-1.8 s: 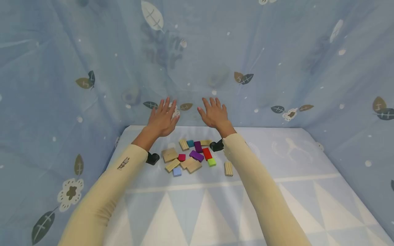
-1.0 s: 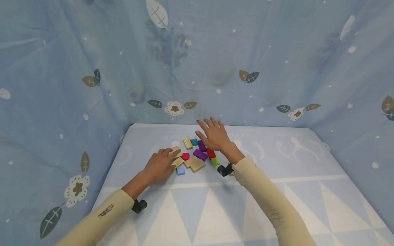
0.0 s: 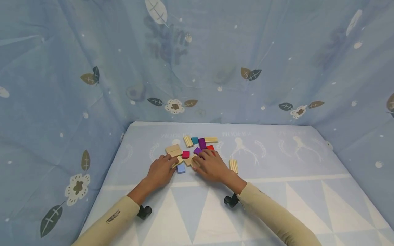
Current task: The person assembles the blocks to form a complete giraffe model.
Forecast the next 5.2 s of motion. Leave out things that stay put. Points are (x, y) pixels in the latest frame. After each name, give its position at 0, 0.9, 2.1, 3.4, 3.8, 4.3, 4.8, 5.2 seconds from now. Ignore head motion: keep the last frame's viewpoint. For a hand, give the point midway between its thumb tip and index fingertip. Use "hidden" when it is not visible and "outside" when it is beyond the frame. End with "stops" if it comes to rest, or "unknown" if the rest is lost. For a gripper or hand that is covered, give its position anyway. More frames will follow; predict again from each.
light wooden rectangular block: (177, 161) (182, 191) (184, 196) stops
tan wooden rectangular block: (195, 165) (196, 165) (197, 165) (188, 182) (186, 183) (186, 187) stops
left hand: (174, 166) (178, 192) (179, 199) (181, 189) (182, 191) (181, 193) stops
right hand: (191, 164) (194, 166) (197, 167) (189, 178) (196, 176) (214, 164) (230, 162) (229, 161)

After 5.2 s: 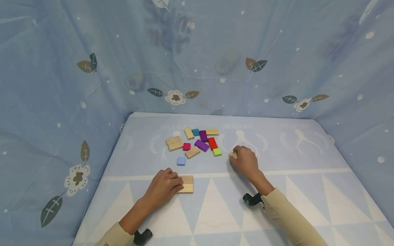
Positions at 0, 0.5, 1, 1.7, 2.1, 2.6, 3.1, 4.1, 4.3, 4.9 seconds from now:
striped wooden rectangular block: (233, 156) (205, 177) (198, 186) (198, 188) (201, 187) stops
red rectangular block: (213, 143) (213, 143) (213, 143) (213, 143) (212, 142) (213, 141) (204, 160) (200, 178) stops
right hand: (230, 154) (202, 177) (196, 190) (193, 185) (209, 149) (213, 143) (205, 162) (200, 178) (200, 178) (202, 153)

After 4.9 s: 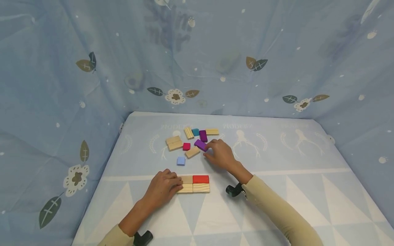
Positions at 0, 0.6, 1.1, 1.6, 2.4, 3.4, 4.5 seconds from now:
violet rectangular block: (201, 146) (206, 147) (208, 184) (206, 210) (204, 206) (205, 202) (205, 201)
right hand: (202, 153) (206, 150) (209, 190) (203, 214) (203, 210) (203, 206) (216, 154)

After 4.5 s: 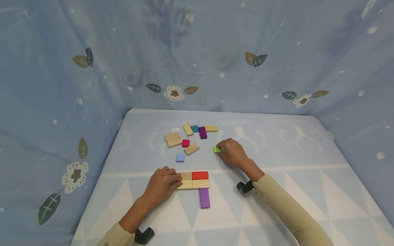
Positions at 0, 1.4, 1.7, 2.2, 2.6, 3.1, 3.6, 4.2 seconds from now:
lime green square block: (217, 149) (205, 218) (205, 215) stops
right hand: (215, 151) (204, 222) (203, 219) (204, 221) (205, 219) (203, 217) (201, 209) (202, 209)

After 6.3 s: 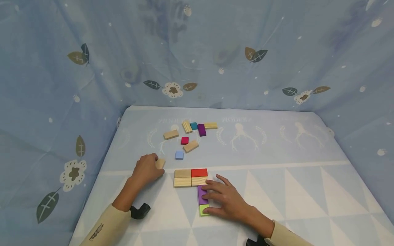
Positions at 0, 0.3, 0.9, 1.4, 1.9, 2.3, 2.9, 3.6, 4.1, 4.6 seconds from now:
pale wooden rectangular block: (160, 163) (165, 190) (175, 197) (179, 196) (179, 194) (181, 191) stops
light blue square block: (179, 155) (179, 155) (179, 155) (179, 155) (179, 155) (179, 155) (179, 155) (179, 154) (178, 209) (180, 218)
left hand: (157, 166) (159, 196) (173, 199) (176, 200) (177, 199) (174, 180) (178, 172) (180, 158) (177, 213) (178, 221)

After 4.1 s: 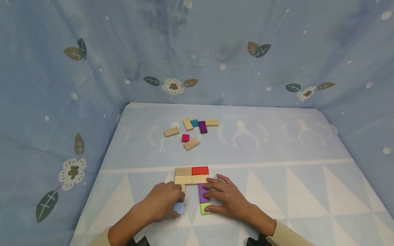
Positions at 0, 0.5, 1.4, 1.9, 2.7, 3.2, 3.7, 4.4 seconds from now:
light blue square block: (179, 208) (181, 216) (181, 211) stops
left hand: (178, 212) (179, 219) (179, 211) (179, 214) (181, 201) (183, 202) (182, 202) (182, 191)

